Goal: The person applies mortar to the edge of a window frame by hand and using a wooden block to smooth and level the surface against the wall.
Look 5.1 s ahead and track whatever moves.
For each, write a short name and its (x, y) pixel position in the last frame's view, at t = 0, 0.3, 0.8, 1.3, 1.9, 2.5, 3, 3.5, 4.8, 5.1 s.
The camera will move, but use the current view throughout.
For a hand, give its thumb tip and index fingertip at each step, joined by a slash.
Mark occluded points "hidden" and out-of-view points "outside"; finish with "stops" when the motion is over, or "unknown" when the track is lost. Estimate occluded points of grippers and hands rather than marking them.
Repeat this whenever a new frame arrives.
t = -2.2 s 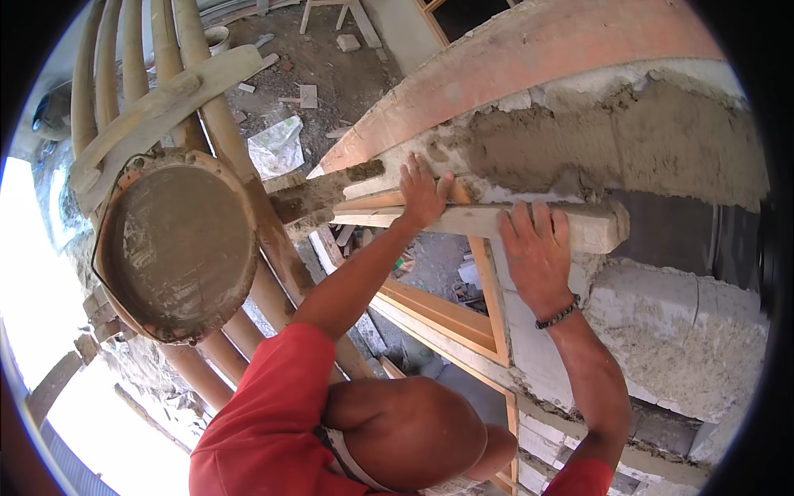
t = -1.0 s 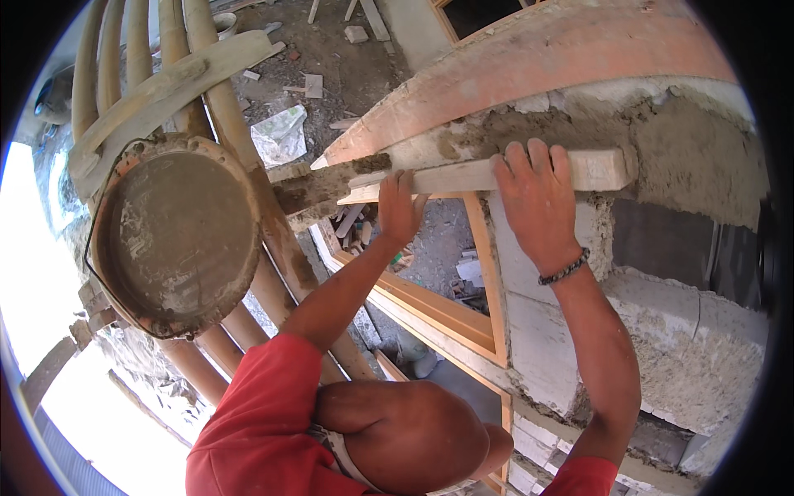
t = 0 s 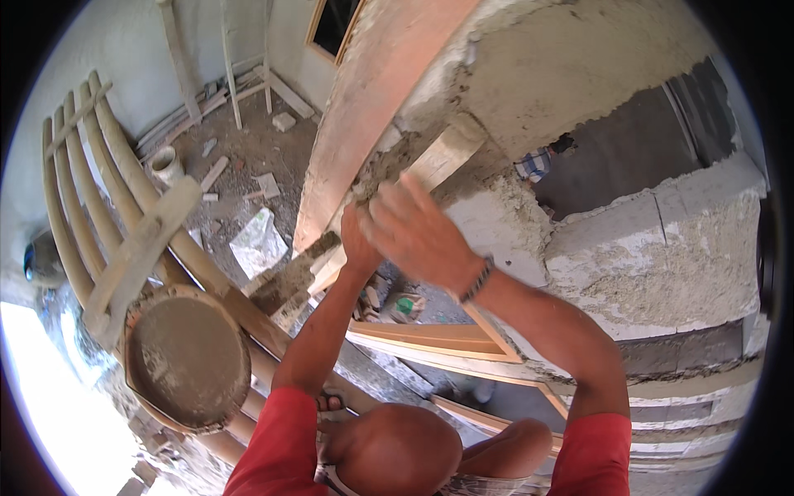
long wooden screed block: (422, 174) (392, 197) (398, 200) (388, 196) (426, 211) (392, 179) (440, 230) (386, 171) (391, 164) (424, 198)
left hand: (400, 225)/(378, 204) (393, 224)/(364, 206) (397, 232)/(371, 211) (397, 223)/(363, 197) (430, 233)/(398, 209) (404, 198)/(372, 185) (439, 244)/(420, 225) (396, 191)/(364, 175) (398, 185)/(367, 166) (432, 216)/(401, 198)
right hand: (387, 240)/(372, 219) (498, 344)/(488, 327) (543, 368)/(544, 355) (540, 376)/(542, 360) (539, 378)/(541, 362) (535, 377)/(536, 361) (536, 380)/(538, 364) (540, 382)/(543, 365) (534, 379)/(536, 363) (528, 374)/(530, 358)

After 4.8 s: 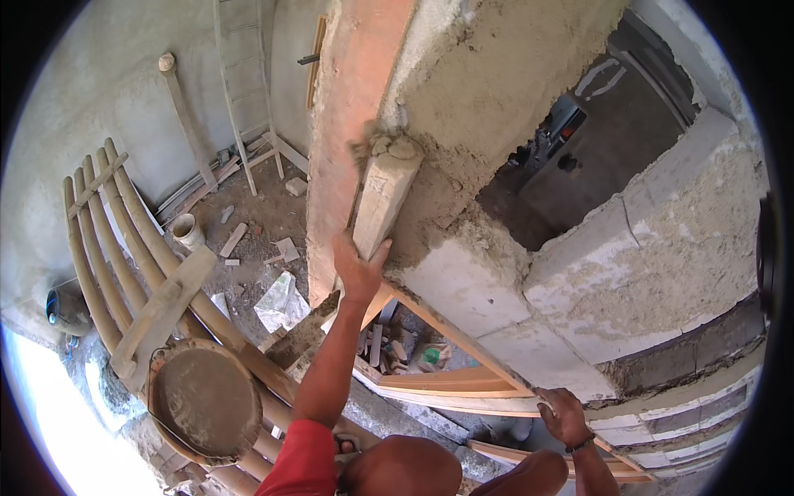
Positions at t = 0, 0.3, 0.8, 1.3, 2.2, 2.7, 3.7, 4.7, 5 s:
long wooden screed block: (376, 223) (410, 251) (411, 243) (399, 235) (372, 217) (370, 233) (365, 240) (370, 252) (400, 214)
left hand: (385, 242)/(356, 228) (418, 266)/(388, 253) (420, 259)/(387, 252) (410, 254)/(377, 241) (390, 243)/(356, 229) (393, 250)/(359, 235) (382, 264)/(353, 240) (375, 285)/(351, 268) (393, 263)/(366, 248)

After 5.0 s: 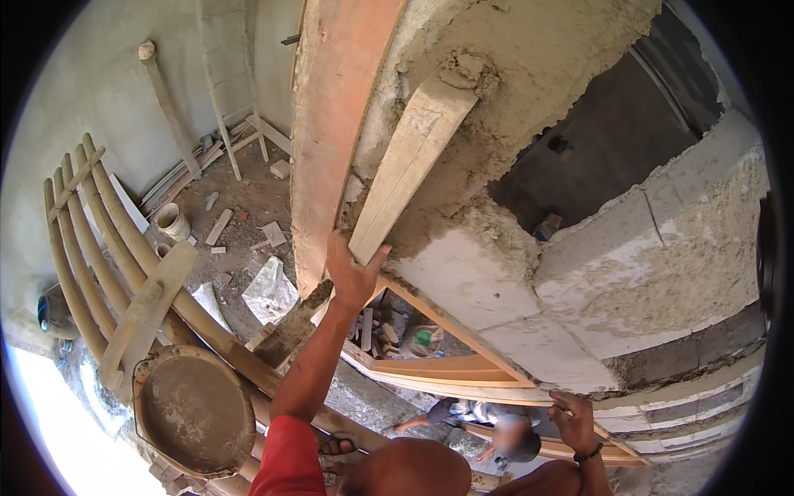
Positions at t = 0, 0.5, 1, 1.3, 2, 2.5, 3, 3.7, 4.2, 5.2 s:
long wooden screed block: (388, 198) (402, 200) (408, 205) (385, 234) (382, 222) (393, 174) (373, 210) (367, 182) (373, 226) (401, 166)
left hand: (383, 252)/(352, 237) (393, 253)/(362, 237) (398, 253)/(372, 236) (385, 269)/(362, 254) (386, 260)/(359, 243) (389, 232)/(364, 213) (376, 254)/(347, 235) (373, 236)/(341, 222) (386, 267)/(362, 252) (400, 224)/(367, 215)
right hand: (552, 410)/(553, 395) (553, 408)/(553, 395) (553, 403)/(552, 389) (551, 399)/(550, 386) (554, 401)/(552, 389) (549, 399)/(548, 385) (552, 405)/(552, 391) (548, 399)/(545, 388) (544, 403)/(544, 391) (534, 393)/(533, 380)

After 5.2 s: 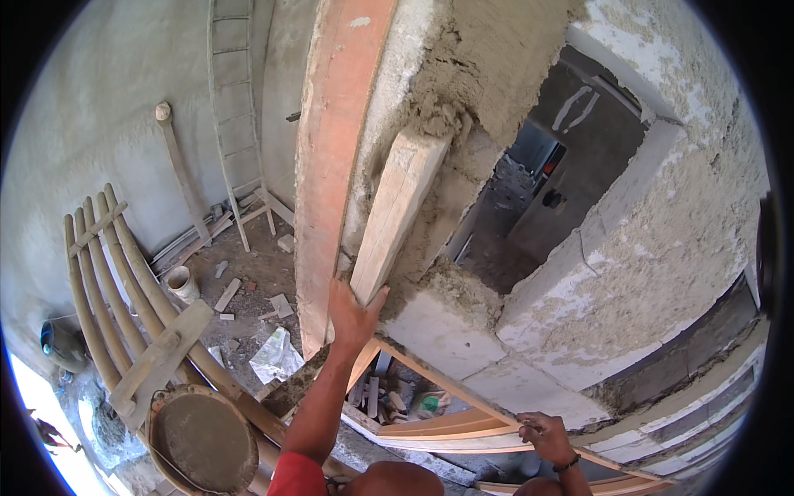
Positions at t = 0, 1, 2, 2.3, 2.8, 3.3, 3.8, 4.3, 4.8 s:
long wooden screed block: (385, 242) (375, 239) (370, 266) (392, 197) (383, 181) (406, 155) (369, 250) (405, 197) (370, 280)
left hand: (385, 289)/(359, 282) (380, 291)/(355, 280) (371, 308)/(346, 298) (403, 263)/(366, 250) (390, 241)/(358, 226) (408, 223)/(372, 206) (376, 295)/(350, 284) (408, 261)/(375, 253) (376, 317)/(353, 307)

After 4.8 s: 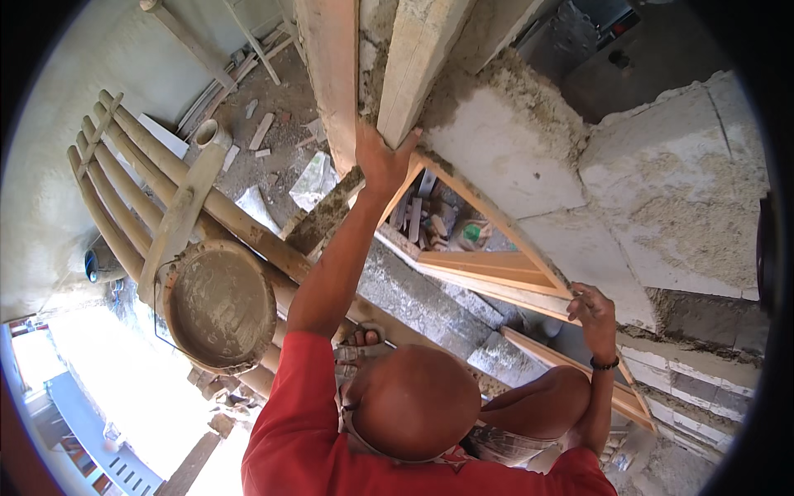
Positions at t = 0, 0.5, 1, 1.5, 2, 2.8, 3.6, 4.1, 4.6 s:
long wooden screed block: (407, 87) (397, 122) outside outside outside outside (387, 14) (378, 81) (387, 99)
left hand: (416, 133)/(386, 121) (407, 156)/(377, 147) (441, 56)/(397, 46) outside (453, 33)/(401, 27) (440, 17)/(389, 4) (414, 71)/(379, 58) (400, 125)/(369, 111) (398, 138)/(368, 122)
right hand: (576, 304)/(573, 287) (571, 313)/(567, 295) (573, 302)/(570, 288) (573, 306)/(571, 291) (561, 296)/(561, 280) (557, 293)/(556, 276) stops

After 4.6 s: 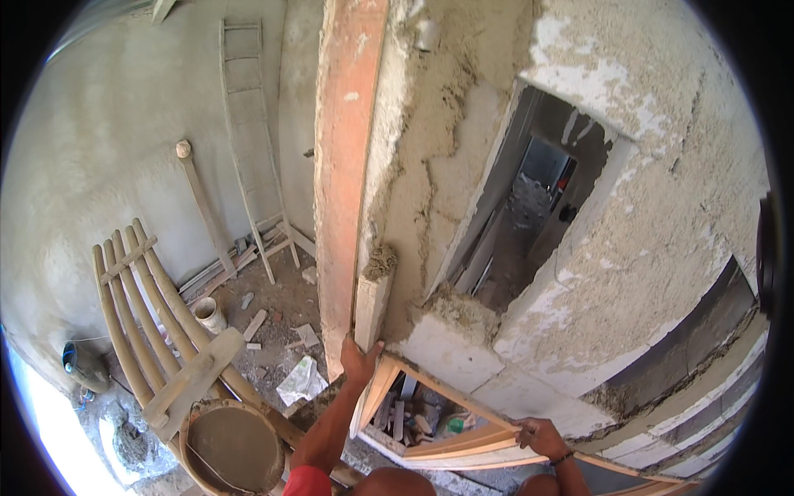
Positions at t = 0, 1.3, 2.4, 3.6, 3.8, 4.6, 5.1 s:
long wooden screed block: (370, 316) (380, 305) (413, 375) (387, 366) (391, 360) stops
left hand: (378, 345)/(357, 333) (391, 339)/(368, 336) (416, 391)/(398, 378) (401, 391)/(383, 376) stops
right hand: (516, 436)/(513, 427) (528, 444)/(525, 435) (541, 446)/(535, 437) (519, 443)/(513, 432) stops

